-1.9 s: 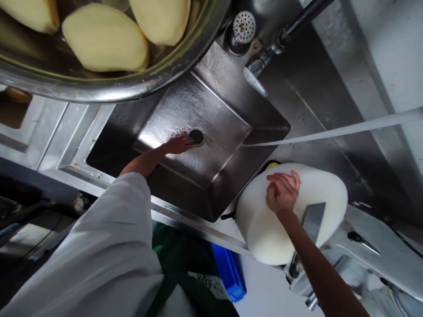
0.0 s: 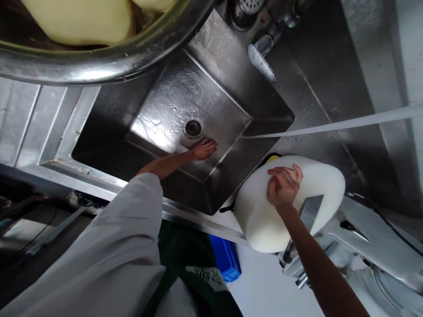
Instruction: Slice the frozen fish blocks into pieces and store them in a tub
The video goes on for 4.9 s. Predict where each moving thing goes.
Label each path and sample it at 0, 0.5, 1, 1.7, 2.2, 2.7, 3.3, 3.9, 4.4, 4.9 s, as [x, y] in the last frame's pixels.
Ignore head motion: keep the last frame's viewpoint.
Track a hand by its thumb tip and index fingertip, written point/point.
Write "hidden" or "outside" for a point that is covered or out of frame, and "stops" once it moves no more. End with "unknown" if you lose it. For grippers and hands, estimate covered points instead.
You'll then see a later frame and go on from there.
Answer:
left hand: [210, 150]/[215, 147] [204, 179]/[204, 182] unknown

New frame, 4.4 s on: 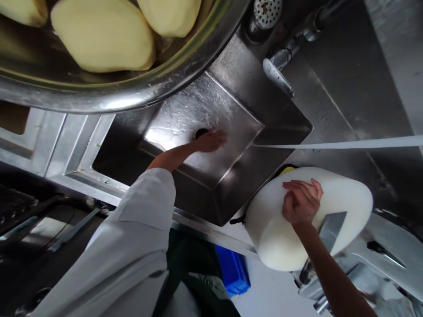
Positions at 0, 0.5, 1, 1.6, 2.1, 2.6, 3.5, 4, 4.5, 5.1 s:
perforated metal drain strainer: [266, 14] [266, 14] [266, 14] [266, 14] [266, 14] [266, 14] [266, 14] [266, 14] [219, 95] [202, 125]
left hand: [215, 146]/[222, 141] [207, 112]/[206, 98] [183, 162]/[190, 164] [215, 143]/[218, 131] [209, 137]/[210, 121] [231, 160]/[237, 150] [238, 51]/[233, 25] [240, 18]/outside unknown

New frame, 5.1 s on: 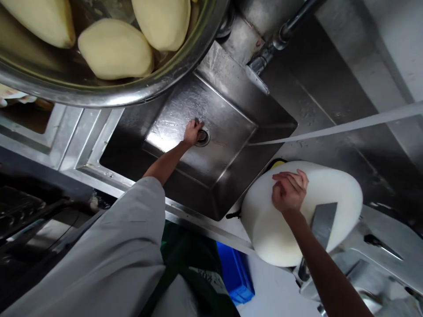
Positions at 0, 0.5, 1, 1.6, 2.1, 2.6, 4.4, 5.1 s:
steel bowl of peeled potatoes and green stalks: [112, 40] [112, 40] [112, 40] [112, 40] [112, 40] [112, 40] outside [111, 1]
perforated metal drain strainer: [198, 126] [201, 111] [211, 77] [194, 142] [202, 139] [200, 140] [195, 141] [195, 141]
left hand: [204, 134]/[201, 129] [208, 113]/[209, 105] [207, 101]/[210, 95] [191, 146]/[195, 146] [199, 149]/[207, 143] [201, 151]/[205, 142] outside outside
right hand: [277, 184]/[271, 181] [277, 184]/[271, 181] [277, 185]/[271, 182] [277, 186]/[271, 182] [277, 185]/[272, 182] [278, 184]/[272, 181] [174, 37]/[192, 24] [195, 17]/[203, 20]

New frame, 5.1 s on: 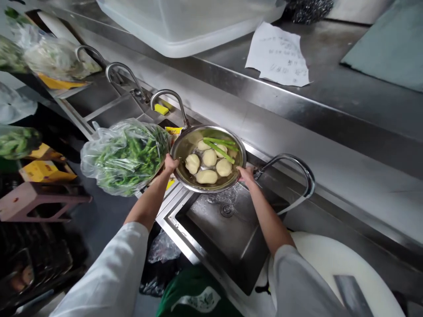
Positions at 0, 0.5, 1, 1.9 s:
steel bowl of peeled potatoes and green stalks: [208, 159] [209, 169] [202, 202] [203, 233]
left hand: [178, 162]/[173, 157] [178, 173]/[175, 170] [166, 210]/[163, 208] [159, 251]/[156, 249]
right hand: [236, 168]/[238, 168] [241, 167]/[242, 169] [239, 196]/[244, 203] [244, 241]/[248, 251]

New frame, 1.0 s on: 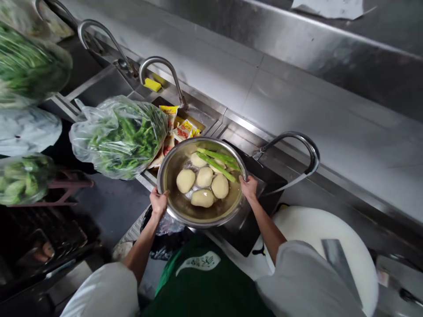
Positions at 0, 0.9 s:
steel bowl of peeled potatoes and green stalks: [202, 182] [205, 209]
left hand: [168, 190]/[165, 189] [165, 227]/[162, 225]
right hand: [240, 176]/[244, 182] [243, 215]/[247, 223]

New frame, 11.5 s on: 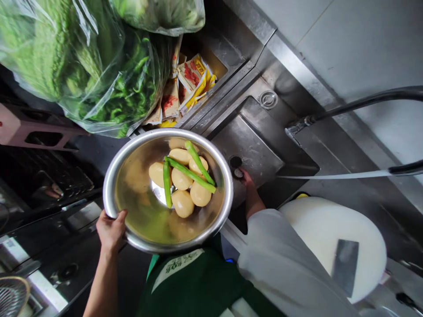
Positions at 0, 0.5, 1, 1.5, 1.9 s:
perforated metal drain strainer: hidden hidden [237, 163] [245, 92] [251, 89]

